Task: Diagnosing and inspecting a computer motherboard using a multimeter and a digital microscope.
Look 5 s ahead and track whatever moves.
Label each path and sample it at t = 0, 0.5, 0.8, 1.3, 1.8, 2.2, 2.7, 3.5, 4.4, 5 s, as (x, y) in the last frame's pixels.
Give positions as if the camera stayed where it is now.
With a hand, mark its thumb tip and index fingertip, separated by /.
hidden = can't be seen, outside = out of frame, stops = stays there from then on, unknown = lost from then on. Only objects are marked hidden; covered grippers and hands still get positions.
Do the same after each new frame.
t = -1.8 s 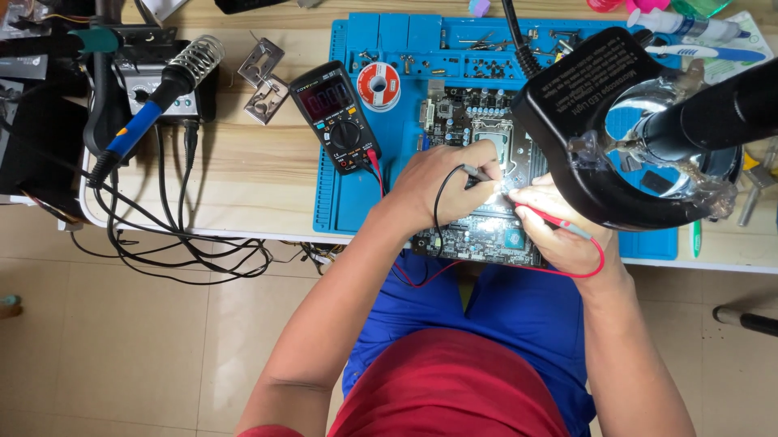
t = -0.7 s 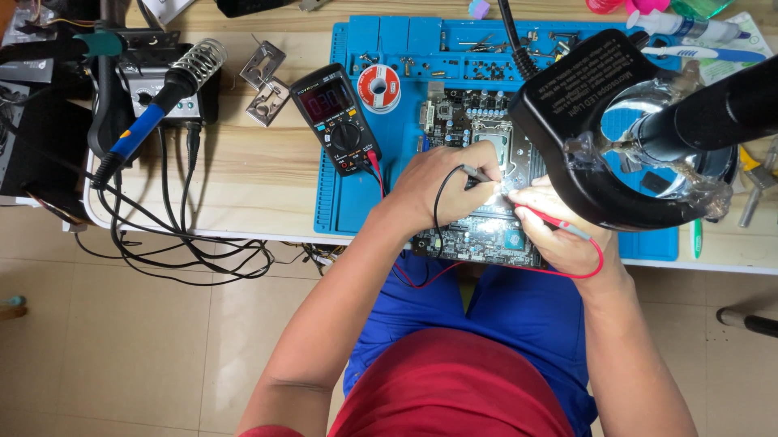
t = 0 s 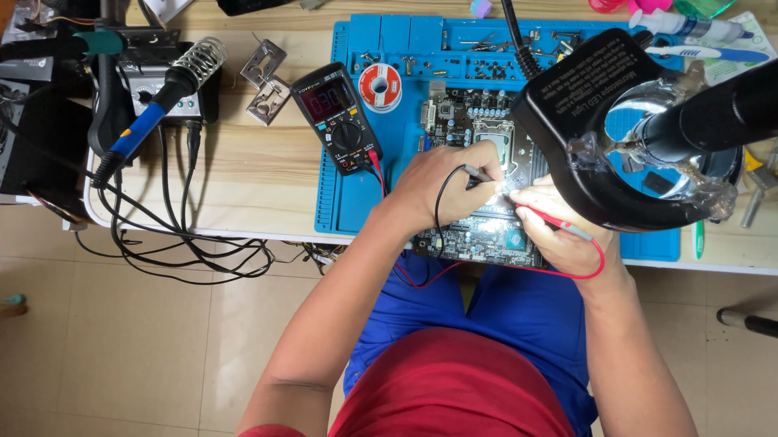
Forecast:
black multimeter probe: (478, 174) (477, 174) (478, 173) (476, 170) (389, 152) stops
red multimeter probe: (550, 218) (549, 218) (550, 218) (642, 230) (620, 184) (613, 178) (600, 179) (593, 177) stops
left hand: (490, 182)/(485, 182) (490, 181)/(485, 180) (492, 182)/(486, 181) (493, 180)/(492, 175) (426, 160)/(423, 153) stops
right hand: (518, 202)/(517, 200) (516, 201)/(518, 199) (516, 203)/(517, 199) (531, 200)/(546, 186) (536, 203)/(547, 192) (555, 240)/(565, 232) (580, 245)/(587, 238) (574, 242)/(579, 235) (570, 242)/(572, 237) (571, 242)/(572, 237)

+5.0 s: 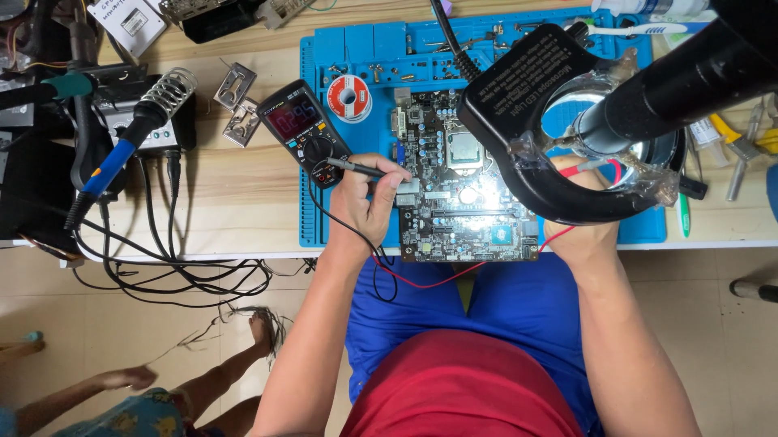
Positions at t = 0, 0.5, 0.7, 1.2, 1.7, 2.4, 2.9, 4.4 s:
right hand: (562, 236)/(562, 231) (565, 236)/(563, 231) (568, 237)/(565, 232) (577, 237)/(572, 233) (578, 236)/(572, 232) (587, 238)/(577, 235) (594, 239)/(582, 237) (602, 179)/(577, 182)

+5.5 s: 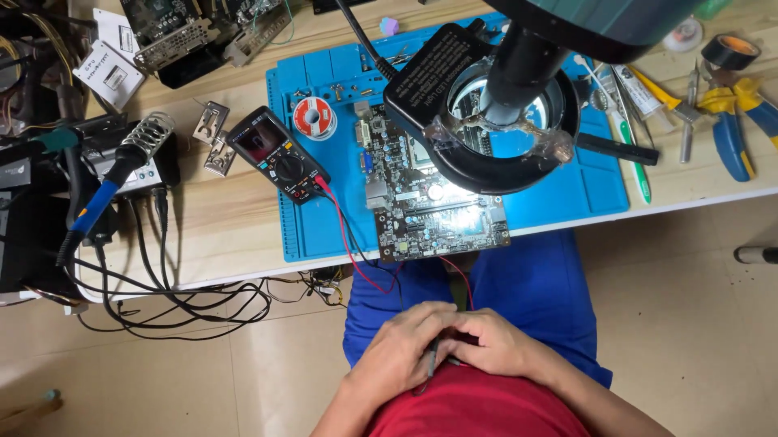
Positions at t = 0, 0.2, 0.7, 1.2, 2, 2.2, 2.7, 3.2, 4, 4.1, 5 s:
black multimeter probe: (432, 358) (416, 370) (319, 370) hidden hidden hidden hidden hidden hidden hidden hidden
black component tape strip: (617, 149) (617, 149) (617, 149) (617, 149) (600, 144) (606, 141) hidden hidden hidden hidden (601, 149)
left hand: (450, 343)/(459, 319) (453, 350)/(459, 328) (344, 353)/(329, 322) (350, 284)/(351, 263) (403, 207)/(400, 189) (400, 205)/(398, 186) (413, 194)/(410, 171) (417, 173)/(421, 164) (408, 172)/(414, 158) (407, 169)/(413, 152) (443, 193)/(447, 197)
right hand: (438, 345)/(434, 351) (454, 355)/(454, 360) (500, 386)/(522, 383) (519, 309)/(513, 314) (600, 157)/(600, 146) (611, 151)/(609, 137) (465, 158)/(465, 164) (459, 160)/(468, 165) (462, 157)/(472, 159) (459, 166)/(470, 167) (644, 152)/(645, 142)

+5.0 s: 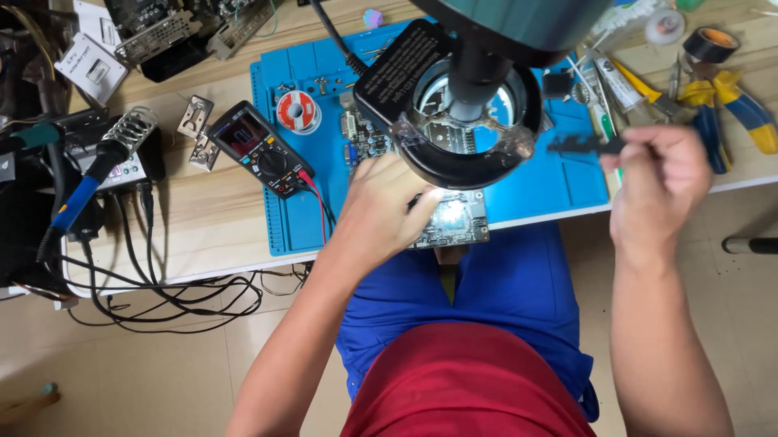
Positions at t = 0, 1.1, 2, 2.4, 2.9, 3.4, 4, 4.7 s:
black component tape strip: (588, 146) (583, 125) (578, 122) (579, 121) (578, 121) (573, 126) (590, 129) hidden
left hand: (431, 191)/(434, 194) (495, 140)/(510, 117) (449, 162)/(458, 153) (445, 163)/(450, 159) (413, 166)/(419, 169) (402, 176)/(387, 180) (414, 185)/(409, 183) (414, 190)/(409, 196)
right hand: (631, 148)/(632, 138) (611, 134)/(601, 119) (604, 136)/(594, 122) (606, 135)/(593, 122) (602, 134)/(594, 121) (591, 133)/(589, 123) (615, 133)/(616, 128) (453, 198)/(450, 207)

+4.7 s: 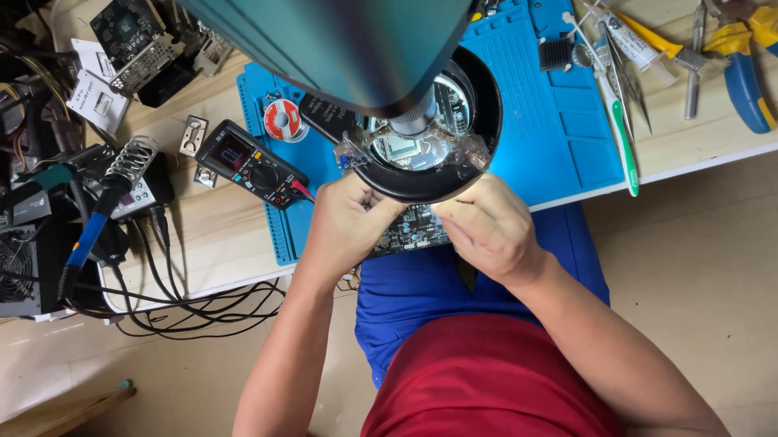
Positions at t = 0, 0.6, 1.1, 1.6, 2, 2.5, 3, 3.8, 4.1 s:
black component tape strip: hidden hidden (531, 132) (524, 138) (521, 141) (518, 142) (518, 143) (519, 141) (558, 121)
left hand: (404, 192)/(399, 198) (393, 183)/(397, 160) (391, 177)/(391, 183) (400, 170)/(396, 176) (404, 168)/(399, 176) (397, 180)/(402, 183) (412, 184)/(396, 183) (412, 181)/(394, 183) (398, 179)/(388, 190)
right hand: (439, 200)/(436, 209) (462, 196)/(462, 202) (546, 127)/(537, 126) (540, 133)/(533, 130) (538, 134)/(532, 132) (537, 135)/(532, 133) (538, 135)/(531, 135) (541, 135)/(535, 133) (591, 128)/(589, 120)

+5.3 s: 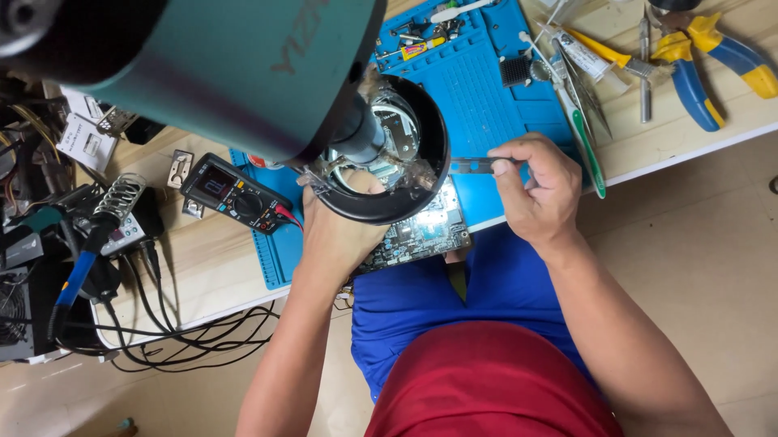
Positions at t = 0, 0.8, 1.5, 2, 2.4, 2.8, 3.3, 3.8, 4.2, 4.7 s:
black component tape strip: (481, 165) (485, 166) (480, 178) (488, 175) hidden hidden hidden (522, 179) hidden hidden
left hand: (387, 196)/(377, 202) (392, 198)/(375, 211) (393, 197)/(382, 208) (395, 217)/(383, 219) (396, 215)/(382, 209) (403, 206)/(384, 207) (399, 205)/(387, 205) (396, 209)/(385, 206) (389, 205)/(380, 210) (382, 208)/(381, 216)
right hand: (500, 159)/(493, 158) (499, 157)/(493, 157) (494, 168)/(490, 167) (497, 170)/(493, 165) (499, 168)/(500, 168) (495, 162)/(502, 174) (498, 154)/(499, 176) (502, 155)/(502, 179) (514, 154)/(511, 152) (494, 164)/(483, 154)

